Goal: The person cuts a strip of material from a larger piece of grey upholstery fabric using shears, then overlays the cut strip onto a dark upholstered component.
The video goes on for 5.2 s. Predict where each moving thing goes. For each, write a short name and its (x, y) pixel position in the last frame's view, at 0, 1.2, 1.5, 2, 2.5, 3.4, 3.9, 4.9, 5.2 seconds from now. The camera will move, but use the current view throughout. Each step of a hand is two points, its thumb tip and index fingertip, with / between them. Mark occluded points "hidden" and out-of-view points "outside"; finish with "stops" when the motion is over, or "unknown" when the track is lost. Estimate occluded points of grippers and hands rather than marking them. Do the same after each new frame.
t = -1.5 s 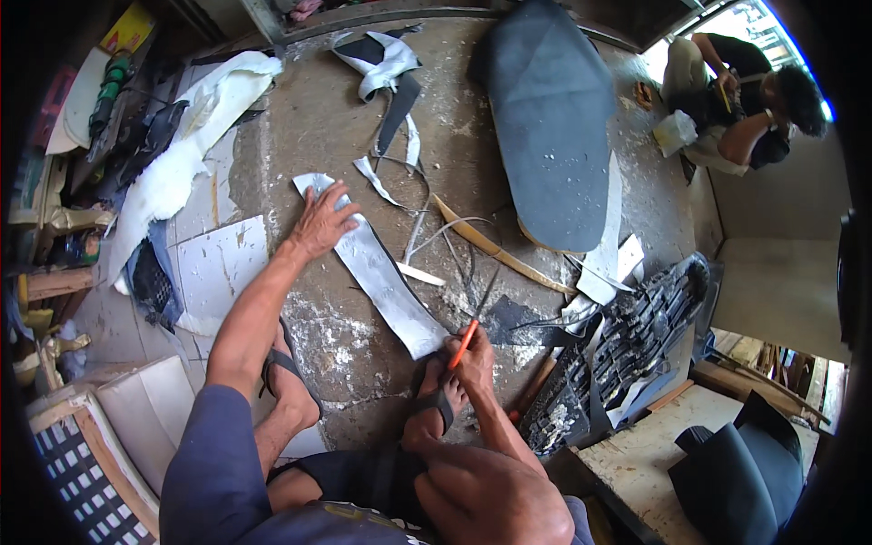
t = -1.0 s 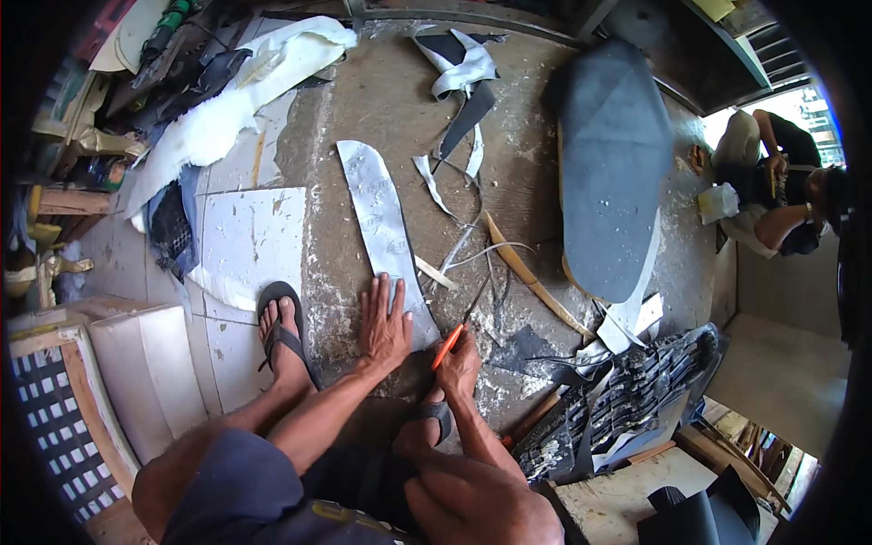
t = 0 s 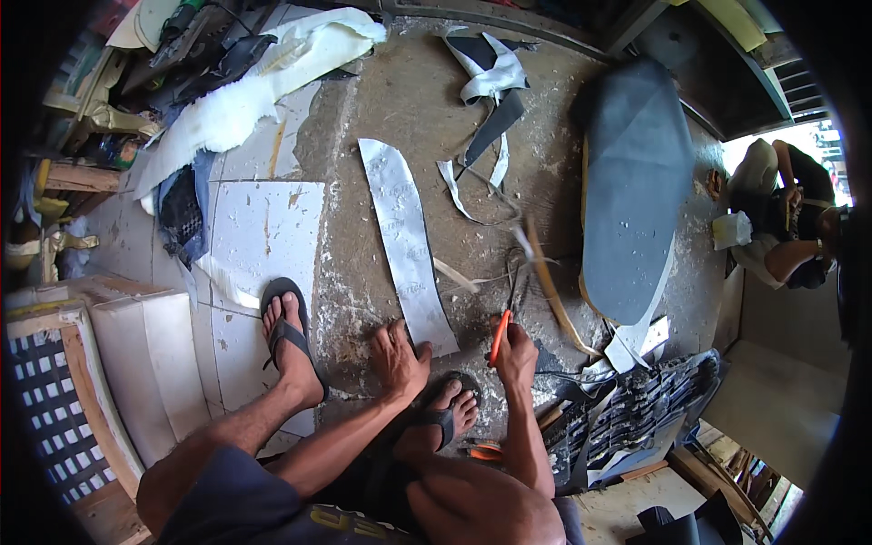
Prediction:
orange-handled shears: (505, 317) (472, 371) (467, 404) (465, 405) (460, 385) (458, 386) (459, 385) (453, 373) (450, 364)
left hand: (426, 347)/(399, 322) (442, 349)/(445, 337) (443, 349)/(444, 339) (446, 361)/(448, 349) (445, 363)/(448, 358) (442, 362)/(448, 356) (442, 362)/(446, 355) (440, 356)/(442, 351) (438, 355)/(439, 351)
right hand: (497, 323)/(497, 332) (473, 376)/(484, 375) (466, 413)/(478, 412) (458, 416)/(473, 417) (454, 393)/(470, 398) (450, 392)/(469, 397) (450, 393)/(468, 399) (443, 381)/(466, 388) (441, 372)/(465, 378)

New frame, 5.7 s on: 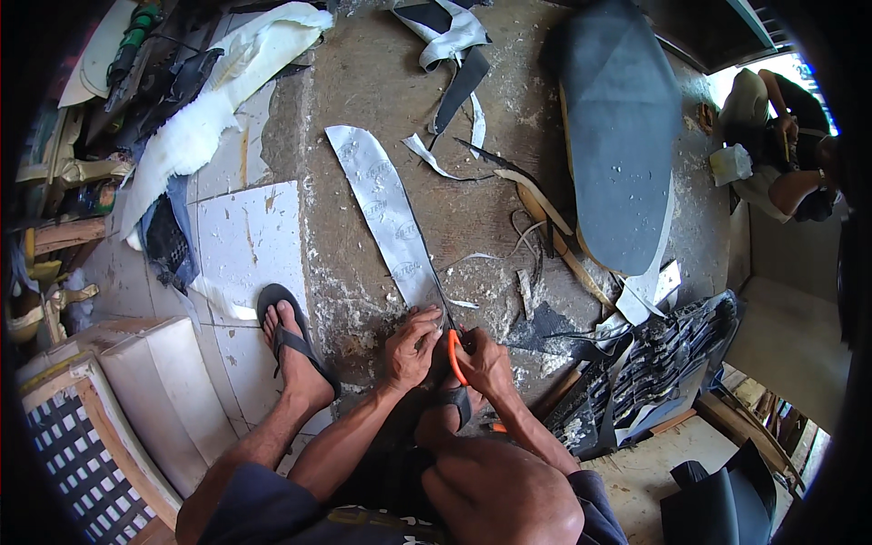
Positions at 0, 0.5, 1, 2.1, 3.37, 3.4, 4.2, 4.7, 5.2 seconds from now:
long grey fabric strip: (390, 221) (388, 218) (389, 215) (391, 224) (388, 224) (392, 224) (448, 261) (513, 231) (525, 186)
orange-handled shears: (452, 332) (445, 326) (442, 321) (455, 368) (476, 361) (488, 362) (538, 365) stops
left hand: (437, 330)/(434, 326) (420, 322)/(421, 316) (405, 313)/(399, 310) (453, 332)/(453, 326) (460, 325)/(462, 319) (460, 323)/(462, 317) (495, 304)/(502, 287) (445, 183)/(445, 171) (497, 126)/(490, 124)
right hand: (448, 343)/(469, 338) (441, 337)/(462, 334) (435, 331)/(458, 328) (453, 380)/(467, 373) (473, 362)/(479, 364) (486, 361)/(489, 363) (542, 326)/(543, 315) (591, 282)/(597, 275) (602, 281)/(605, 278)

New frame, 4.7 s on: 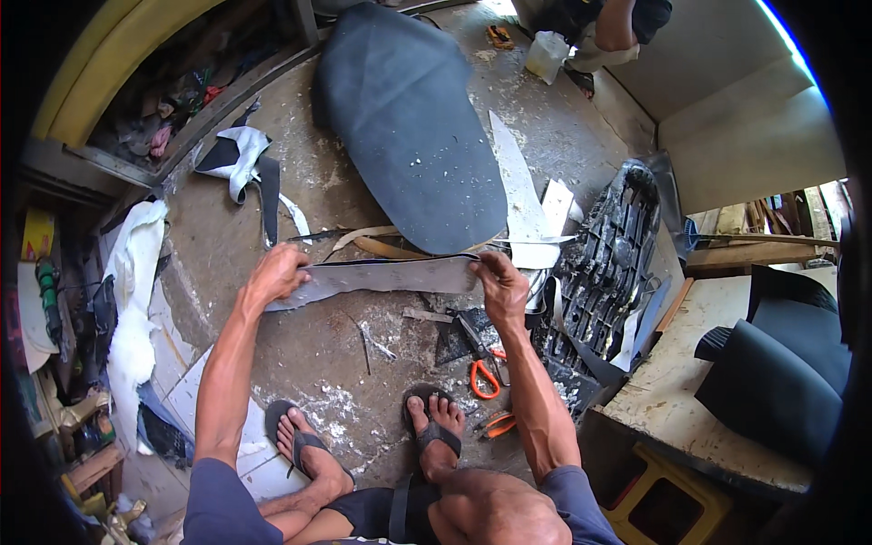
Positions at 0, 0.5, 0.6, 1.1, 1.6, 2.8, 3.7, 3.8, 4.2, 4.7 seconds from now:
long grey fabric strip: (379, 277) (370, 234) (367, 218) (396, 211) (397, 213) (384, 223) (406, 277) (389, 291) (350, 302) (357, 301)
left hand: (308, 276)/(304, 267) (316, 203)/(312, 205) (314, 179)/(321, 176) (353, 147)/(358, 143) (350, 145)/(356, 143) (306, 183)/(307, 184) (300, 239)/(308, 235) (289, 263)/(293, 256) (324, 278)/(328, 264) (348, 306)/(347, 279)
right hand: (476, 266)/(479, 256) (487, 257)/(490, 252) (482, 258)/(487, 252) (489, 259)/(493, 253) (489, 258)/(493, 255) (483, 275)/(489, 266) (515, 286)/(514, 279) (516, 292)/(516, 286) (445, 314)/(449, 294) (448, 346)/(463, 313)

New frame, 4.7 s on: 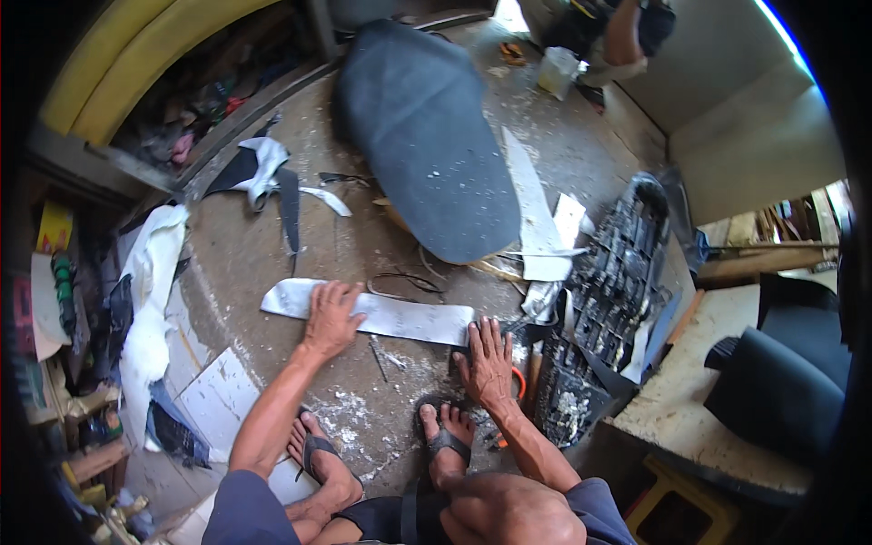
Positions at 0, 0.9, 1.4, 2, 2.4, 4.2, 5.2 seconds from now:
long grey fabric strip: (371, 312) (235, 368) stops
orange-handled shears: (515, 381) (515, 381) (515, 381) (515, 381) (515, 381) (501, 373) (465, 386)
seat with dark vinyl cover: (422, 139) (422, 139) (433, 178) (431, 192) (416, 196) (447, 184) (447, 184)
large irregular black and grey fabric remnant: (259, 170) (259, 170) (259, 170) (259, 170) (259, 170) (187, 76) (301, 292)
pointed vinyl offcut with pale backing: (534, 211) (574, 254) (586, 373) stops
left hand: (361, 315)/(361, 289) (412, 237)/(405, 242) (478, 307)/(467, 294) (368, 152)/(360, 129) (312, 218)/(298, 194) (169, 97)/(167, 94) (316, 348)/(314, 336)
right hand: (458, 357)/(474, 325) (618, 258)/(606, 253) (626, 308)/(659, 300) (560, 284)/(598, 261) (484, 205)/(502, 175) (500, 378)/(516, 360) (484, 397)/(492, 372)

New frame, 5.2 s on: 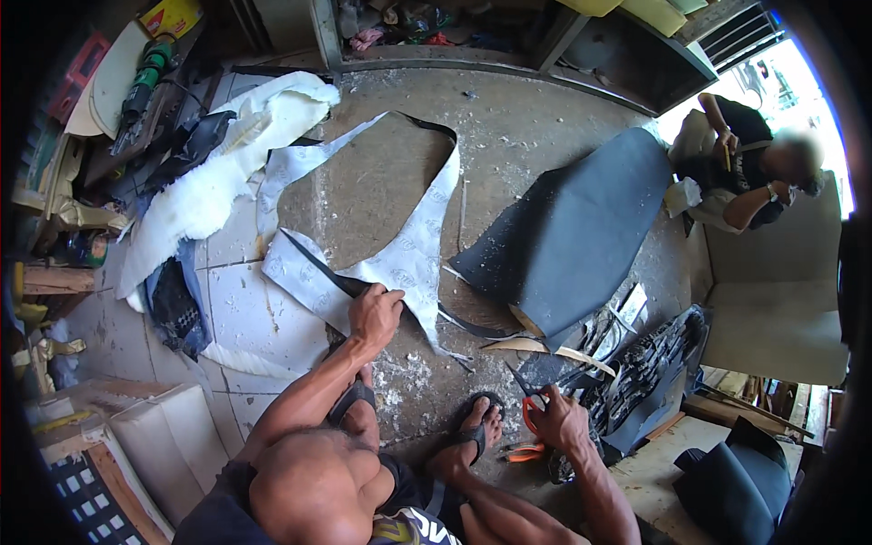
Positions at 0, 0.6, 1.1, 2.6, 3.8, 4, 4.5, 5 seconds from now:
orange-handled shears: (529, 396) (456, 368) (435, 367) (424, 341) (431, 374) (438, 362) (415, 352) (392, 361)
large irregular black and grey fabric remnant: (416, 245) (383, 244) (392, 257) (391, 270) (405, 261) (403, 261) (360, 270) (328, 285)
left hand: (400, 303)/(402, 291) (347, 296)/(355, 303) (381, 318)/(382, 322) (372, 338)/(363, 335) (390, 348)/(402, 318) (387, 342)/(386, 311) (303, 314)/(305, 317) (269, 328)/(276, 320)
right hand: (533, 412)/(546, 394) (449, 376)/(467, 375) (428, 366)/(417, 381) (416, 346)/(428, 358) (423, 376)/(419, 387) (429, 365)/(427, 376) (406, 358)/(411, 362) (385, 363)/(382, 367)

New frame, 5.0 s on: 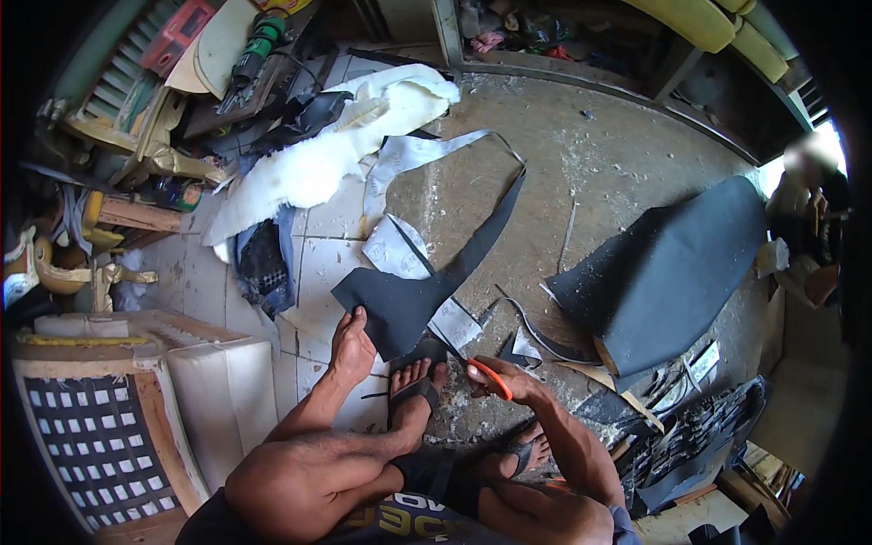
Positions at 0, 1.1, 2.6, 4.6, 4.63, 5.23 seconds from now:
orange-handled shears: (474, 367) (457, 355) (581, 400) (521, 383) stops
large irregular black and grey fabric remnant: (439, 283) (493, 290) stops
small black and grey fabric panel: hidden (385, 333) (518, 325) (480, 290) (481, 289) (498, 311)
left hand: (363, 307)/(372, 301) (358, 327)/(375, 318) (512, 331)/(521, 319) (482, 301)/(486, 290) (481, 301)/(486, 290) (498, 324)/(502, 313)
right hand: (468, 367)/(461, 369) (453, 367)/(450, 365) (522, 336)/(535, 332) (500, 400)/(529, 383) stops

